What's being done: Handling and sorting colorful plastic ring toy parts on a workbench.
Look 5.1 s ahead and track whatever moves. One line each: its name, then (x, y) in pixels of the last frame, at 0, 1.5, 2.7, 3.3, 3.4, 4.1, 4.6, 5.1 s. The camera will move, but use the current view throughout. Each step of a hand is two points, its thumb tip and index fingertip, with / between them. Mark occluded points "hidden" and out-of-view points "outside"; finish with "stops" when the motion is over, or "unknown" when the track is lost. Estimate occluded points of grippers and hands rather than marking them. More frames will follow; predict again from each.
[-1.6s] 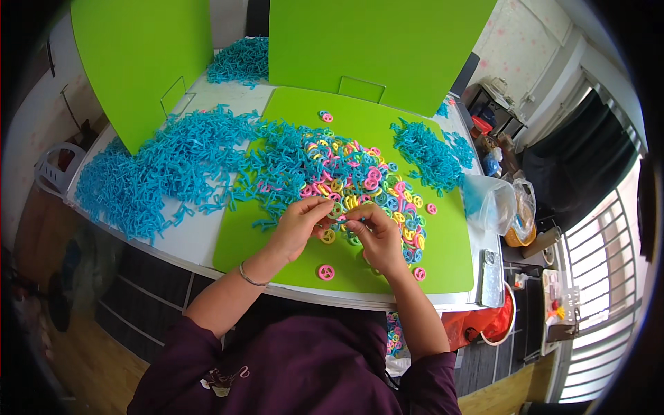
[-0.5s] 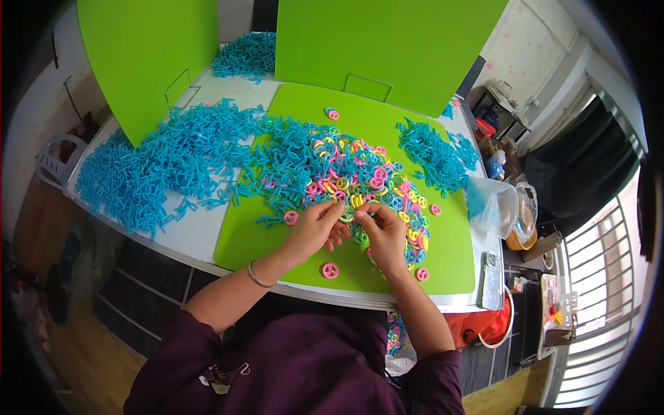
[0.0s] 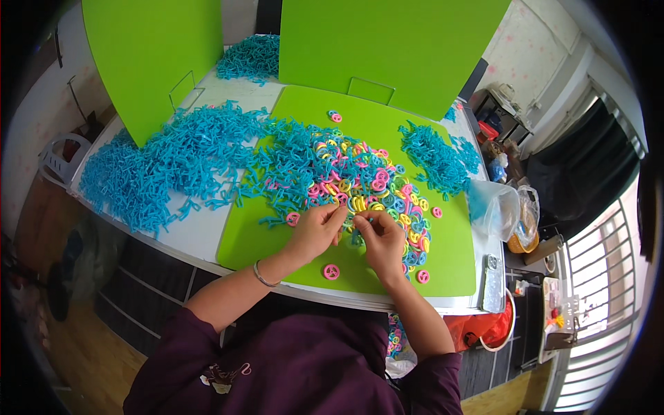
blue plastic toy frame with green wheels: (352, 224) (419, 341) hidden hidden hidden hidden hidden hidden
blue plastic toy frame with yellow wheels: hidden hidden (380, 197) (349, 207) (349, 209) (347, 212) (346, 213) (395, 205)
left hand: (346, 210)/(338, 227) (308, 196)/(303, 185) (335, 233)/(341, 222) (339, 200)/(341, 200) (339, 200)/(343, 200) (340, 205)/(345, 203) (336, 199)/(344, 197) (369, 257)/(382, 252)
right hand: (357, 221)/(360, 217) (437, 337)/(434, 323) (375, 207)/(375, 199) (358, 214)/(354, 210) (356, 215)/(352, 211) (348, 222)/(353, 210) (358, 229)/(349, 212) (398, 204)/(389, 197)

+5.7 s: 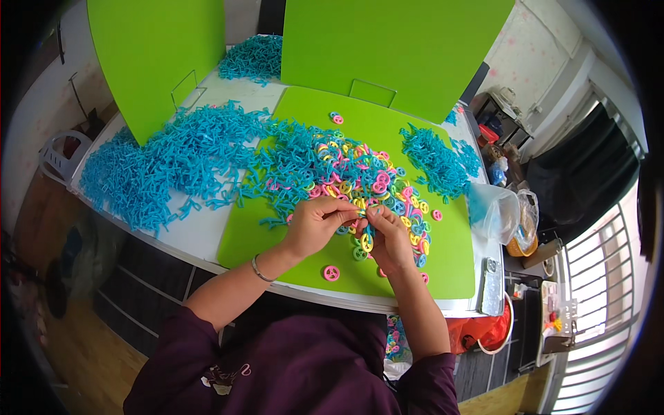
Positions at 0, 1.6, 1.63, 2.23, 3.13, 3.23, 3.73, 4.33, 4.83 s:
blue plastic toy frame with yellow wheels: (366, 234) (370, 229) (371, 229) (369, 231) (356, 220) (358, 222) (351, 218) (346, 222) (346, 228)
left hand: (351, 214)/(354, 209) (350, 214)/(348, 213) (350, 215)/(348, 214) (347, 211)/(345, 213) (358, 232)/(362, 203) (357, 236)/(361, 207) (348, 218)/(356, 207) (341, 214)/(349, 213) (342, 218)/(349, 219)
right hand: (372, 209)/(369, 213) (369, 216)/(359, 208) (369, 216)/(360, 208) (369, 215)/(364, 203) (369, 225)/(368, 212) (373, 223)/(371, 211) (364, 224)/(360, 214) (360, 225)/(353, 217) (359, 229)/(351, 222)

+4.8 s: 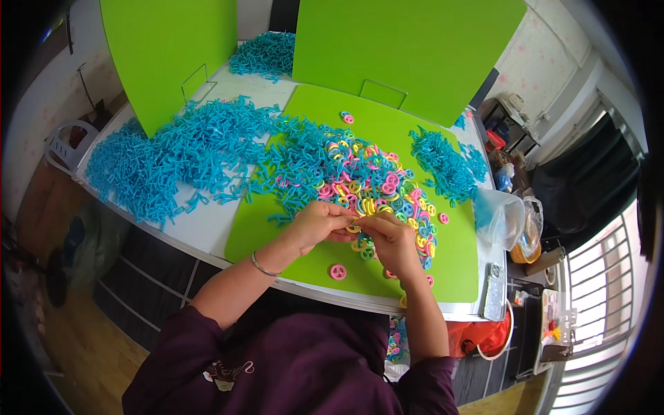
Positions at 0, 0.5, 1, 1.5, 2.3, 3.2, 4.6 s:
blue plastic toy frame with yellow wheels: (354, 227) (354, 226) (348, 234) (371, 236) hidden hidden hidden
blue plastic toy frame with blue wheels: hidden hidden hidden hidden hidden (401, 203) (360, 216)
left hand: (351, 217)/(357, 219) (350, 218)/(357, 216) (351, 227)/(353, 226) (353, 211)/(361, 220) (331, 219)/(332, 200) (347, 235)/(358, 219) (351, 209)/(356, 206)
right hand: (367, 229)/(359, 221) (370, 227)/(363, 222) (366, 235)/(359, 233) (373, 224)/(370, 217) (434, 313)/(430, 294) (400, 204)/(395, 193) (360, 227)/(364, 216)

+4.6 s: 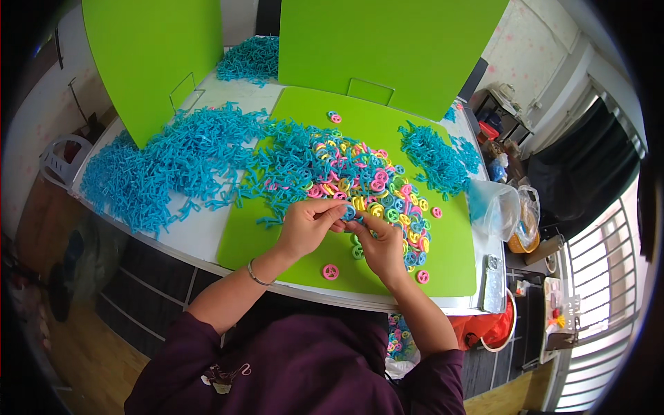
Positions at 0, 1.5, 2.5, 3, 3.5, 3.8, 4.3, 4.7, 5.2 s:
blue plastic toy frame with blue wheels: (351, 215) (354, 210) (369, 239) (367, 227) (365, 232) (354, 233) (353, 230) (353, 232) (403, 288)
left hand: (341, 209)/(347, 205) (348, 210)/(353, 202) (317, 211)/(321, 202) (352, 211)/(354, 206) (350, 208)/(353, 208) (347, 208)/(352, 206) (349, 208)/(353, 207) (348, 210)/(356, 206) (314, 181)/(313, 173)
right hand: (351, 226)/(355, 215) (356, 222)/(356, 203) (369, 215)/(363, 215) (374, 206)/(370, 210) (370, 210)/(370, 216) (365, 214)/(370, 216) (364, 214)/(369, 214) (359, 217)/(367, 209) (418, 289)/(409, 282)

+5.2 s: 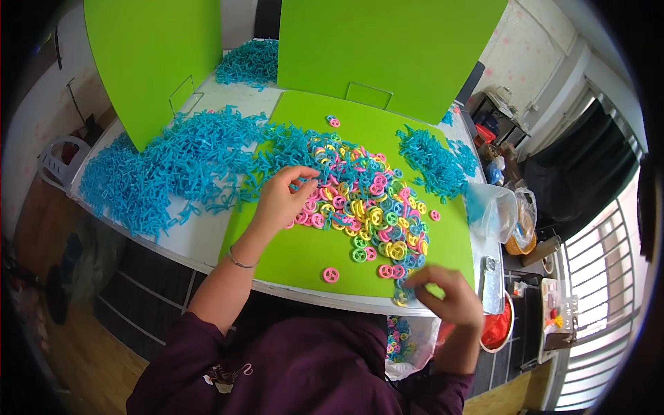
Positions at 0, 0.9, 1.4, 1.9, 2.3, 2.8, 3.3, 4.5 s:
blue plastic toy frame with pink wheels: hidden (342, 222) (345, 218) (346, 220) (348, 217) (346, 214) (355, 216) (382, 210)
left hand: (316, 185)/(315, 177) (328, 198)/(324, 188) (341, 208)/(342, 214) (343, 206)/(339, 213) (340, 207)/(339, 213) (340, 209)/(334, 213) (336, 198)/(340, 209) (306, 226)/(305, 210)
right hand: (419, 292)/(410, 285) (337, 224)/(340, 205) (353, 220)/(349, 214) (354, 215)/(356, 217) (360, 211)/(361, 215) (357, 212)/(362, 220) (365, 208)/(366, 209) (377, 215)/(373, 202)

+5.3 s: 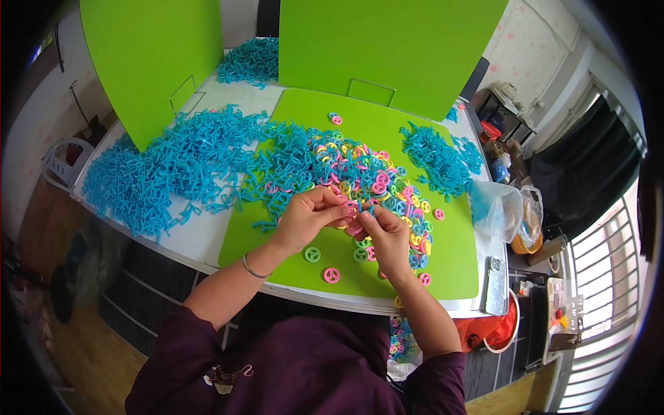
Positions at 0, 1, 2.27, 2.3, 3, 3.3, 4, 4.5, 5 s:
blue plastic toy frame with pink wheels: (358, 213) (390, 209) hidden hidden hidden hidden hidden hidden hidden
pink plastic wheel: hidden hidden (301, 164) (302, 164) (302, 161) (312, 170) (332, 184) (306, 165) (322, 176)
left hand: (344, 207)/(346, 205) (309, 172)/(309, 164) (295, 163)/(298, 162) (296, 163)/(299, 163) (297, 161)/(301, 159) (308, 169)/(313, 167) (329, 184)/(330, 184) (305, 167)/(307, 164) (316, 175)/(319, 173)
right hand: (362, 214)/(356, 209) (388, 219)/(390, 204) (302, 218)/(303, 203) (302, 216)/(304, 202) (306, 201)/(307, 183) (365, 170)/(361, 164) (376, 234)/(383, 226) (340, 223)/(348, 210) (326, 238)/(326, 225)

